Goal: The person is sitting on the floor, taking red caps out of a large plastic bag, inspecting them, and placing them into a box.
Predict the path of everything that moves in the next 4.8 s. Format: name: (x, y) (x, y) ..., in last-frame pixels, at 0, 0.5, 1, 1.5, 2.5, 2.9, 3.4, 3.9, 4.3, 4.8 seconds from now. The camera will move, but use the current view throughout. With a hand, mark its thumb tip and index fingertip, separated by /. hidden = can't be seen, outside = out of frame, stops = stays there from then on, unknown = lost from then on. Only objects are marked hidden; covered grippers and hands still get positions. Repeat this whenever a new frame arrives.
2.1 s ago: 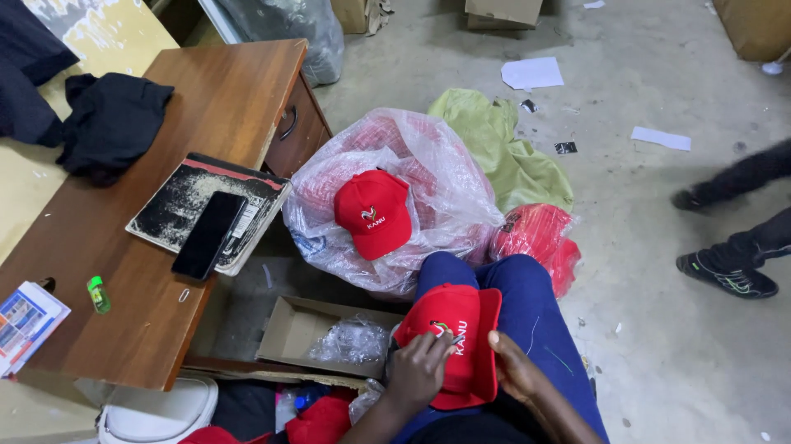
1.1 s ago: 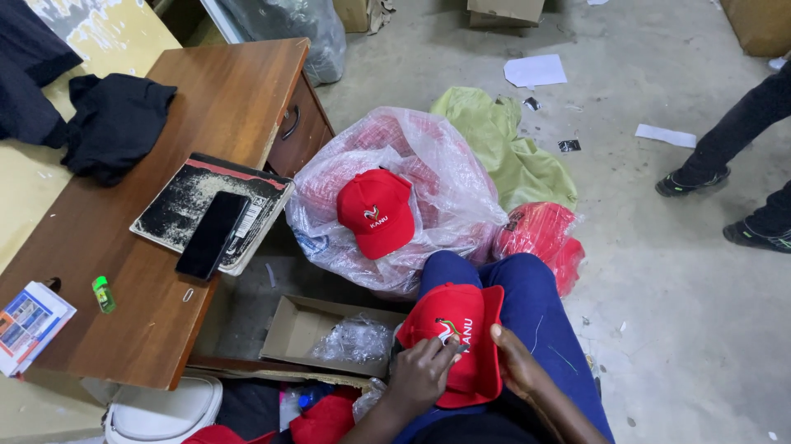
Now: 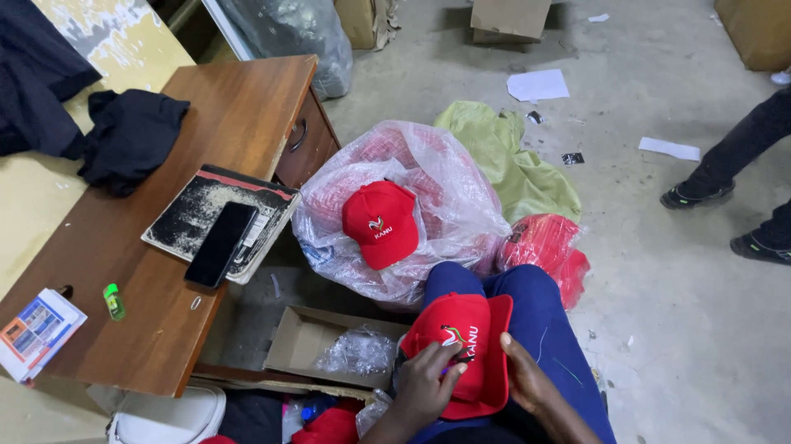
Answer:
red KANU cap: (460, 352) (464, 320) (465, 309) (376, 217) (381, 222) stops
red KANU cap: hidden hidden hidden (447, 337) (462, 316) (475, 329) (471, 337) (468, 334) (470, 331) (478, 330)
purple thread snips: (450, 363) (433, 368) (460, 379) (432, 347) (392, 301) (408, 339) stops
left hand: (461, 366)/(461, 345) (458, 365)/(477, 353) (464, 376)/(472, 337) (376, 260)/(379, 243) (406, 297)/(414, 286) (420, 330)/(427, 313) (432, 339)/(435, 321) (428, 334)/(433, 315) (449, 341)/(450, 323) (434, 334)/(439, 326)
right hand: (506, 338)/(480, 337) (495, 374)/(479, 336) (503, 350)/(480, 349) (461, 378)/(465, 350) (503, 327)/(528, 292) (517, 325)/(498, 320) (491, 348)/(484, 337) (479, 346)/(466, 332) (477, 328)/(475, 322) (476, 336)/(485, 294)

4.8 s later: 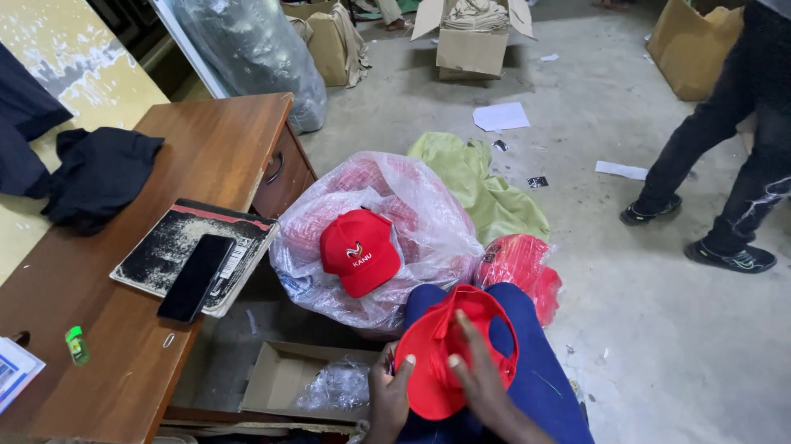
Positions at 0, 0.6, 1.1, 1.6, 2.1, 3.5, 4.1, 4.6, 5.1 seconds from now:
red KANU cap: (455, 352) (456, 358) (455, 363) (460, 358) (452, 352) (440, 345) (452, 357) stops
purple thread snips: (391, 366) (388, 373) (390, 374) (389, 376) (384, 372) (437, 379) (418, 363) (427, 364) (426, 362)
left hand: (412, 359)/(417, 351) (408, 370)/(413, 360) (411, 371)/(415, 366) (411, 372)/(412, 358) (406, 363)/(409, 362) (450, 386)/(452, 354) (421, 364)/(419, 336) (424, 370)/(426, 346) (422, 371)/(426, 349)
right hand: (452, 358)/(460, 316) (430, 406)/(425, 373) (470, 309)/(463, 287) (491, 278)/(498, 251) (470, 322)/(459, 305) (456, 371)/(440, 356) (482, 362)/(457, 352) (493, 352)/(465, 351) (495, 351)/(464, 350)

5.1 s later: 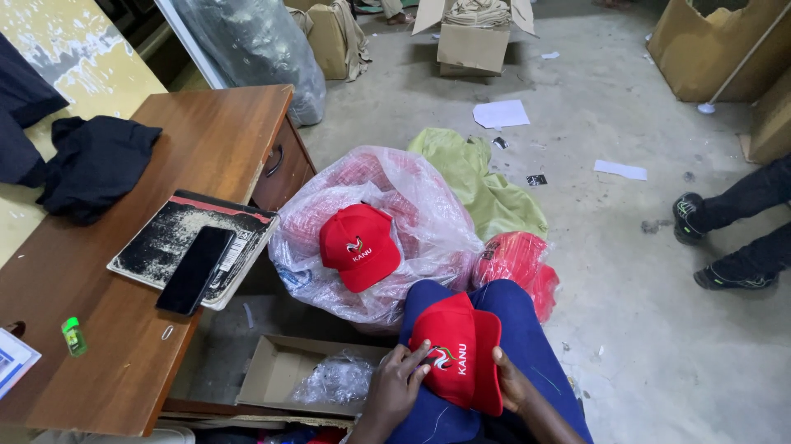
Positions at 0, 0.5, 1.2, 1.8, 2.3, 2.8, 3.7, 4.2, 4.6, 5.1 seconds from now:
purple thread snips: (428, 359) (427, 357) (426, 357) (429, 357) (440, 356) (446, 359) (448, 362) (443, 361) (446, 359) (448, 366)
left hand: (424, 367)/(428, 345) (425, 368)/(430, 345) (422, 365)/(431, 347) (423, 365)/(432, 347) (443, 371)/(448, 347) (448, 372)/(450, 351) (447, 373)/(456, 353) (441, 373)/(451, 353) (447, 370)/(455, 349) (448, 381)/(454, 356)
right hand: (496, 348)/(465, 346) (495, 348)/(464, 348) (496, 350)/(466, 350) (494, 356)/(468, 351) (484, 350)/(457, 346) (485, 351)/(462, 345) (481, 359)/(459, 347) (482, 368)/(459, 348) (486, 359)/(461, 345) (615, 365)/(525, 415)

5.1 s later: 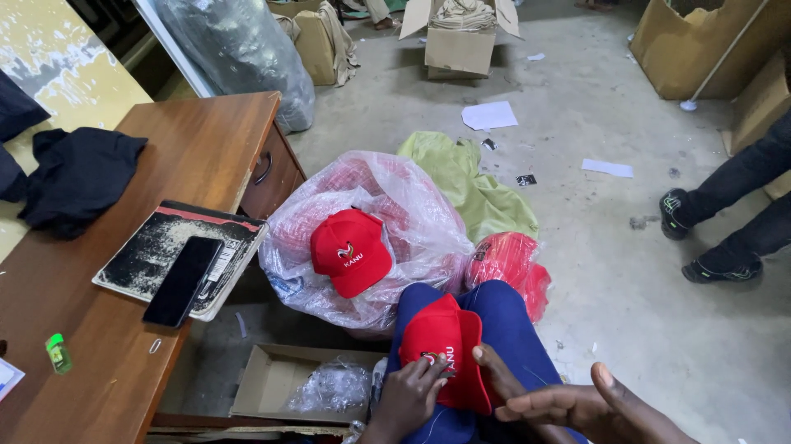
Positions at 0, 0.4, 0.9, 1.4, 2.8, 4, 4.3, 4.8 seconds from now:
red KANU cap: (442, 350) (440, 351) (442, 349) (442, 350) (442, 351) (468, 311) (427, 323) (344, 238)
purple thread snips: (439, 366) (438, 366) (438, 362) (435, 360) (432, 396) hidden hidden hidden
left hand: (439, 382)/(444, 356) (440, 379)/(444, 358) (439, 374)/(444, 353) (438, 376)/(442, 354) (446, 404)/(464, 404) (413, 350)/(413, 333) (454, 374)/(448, 338) (353, 291)/(355, 267)
right hand: (596, 359)/(512, 412) (590, 340)/(501, 394) (477, 346)/(464, 348) (475, 343)/(448, 346) (487, 332)/(461, 329) (501, 328)/(490, 317) (480, 344)/(457, 341) (430, 378)/(425, 358)

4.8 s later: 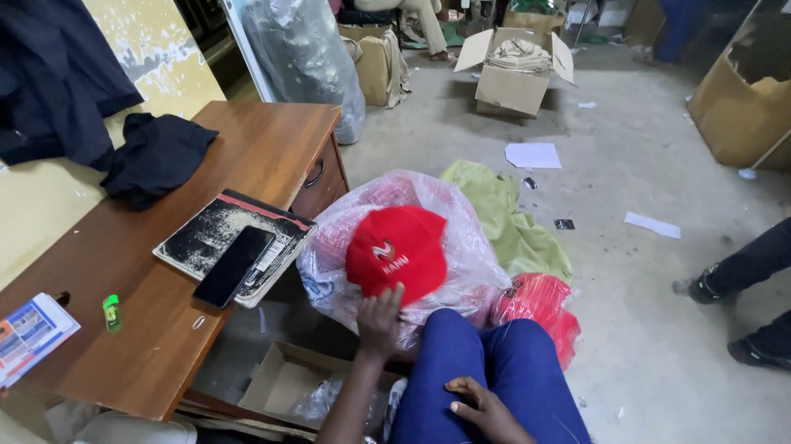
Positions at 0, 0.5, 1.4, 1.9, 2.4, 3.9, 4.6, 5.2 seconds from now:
red KANU cap: (397, 253) (384, 265) (380, 274) (380, 274) (387, 267) (487, 387) stops
purple thread snips: hidden hidden (362, 363) hidden hidden (461, 396) (463, 396) (470, 395)
left hand: (392, 306)/(399, 283) (391, 315)/(388, 289) (350, 346)/(357, 337) (358, 330)/(351, 311) (398, 294)/(395, 293) (465, 401)/(473, 380) stops
right hand: (453, 409)/(449, 388) (453, 404)/(449, 385) (457, 406)/(451, 389) (460, 397)/(454, 385) (463, 397)/(459, 387) (527, 373)/(505, 368) (521, 374)/(498, 370) (523, 375)/(496, 371)

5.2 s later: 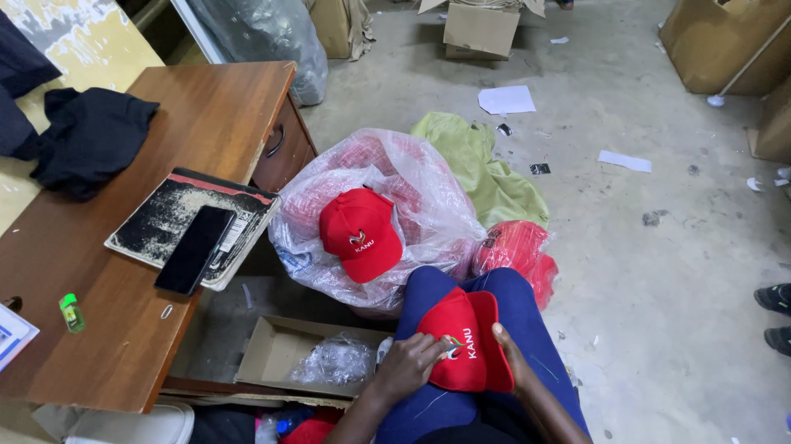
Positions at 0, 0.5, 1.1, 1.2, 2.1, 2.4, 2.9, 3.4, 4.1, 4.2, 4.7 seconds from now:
red KANU cap: (465, 340) (455, 334) (451, 318) (455, 311) (354, 236) stops
purple thread snips: (450, 347) (439, 385) (376, 350) (383, 358) hidden hidden hidden (116, 350) stops
red cap: hidden hidden hidden hidden hidden outside outside outside outside outside (374, 384)
left hand: (440, 354)/(449, 340) (454, 400)/(470, 405) (394, 336)/(387, 310) (400, 343)/(402, 319) (379, 288)/(366, 254) (293, 297)/(284, 282) (162, 318)/(114, 322) (317, 443)/outside (293, 438)/(298, 398) (291, 430)/(295, 394) (366, 406)/(359, 364)
right hand: (497, 325)/(471, 323) (500, 329)/(474, 321) (477, 344)/(467, 324) (474, 344)/(463, 322) (445, 349)/(435, 350) (447, 346)/(438, 349) (445, 352)/(436, 356) (448, 349)/(439, 352) (447, 345)/(440, 351) (450, 347)/(445, 353) (466, 362)/(444, 328)

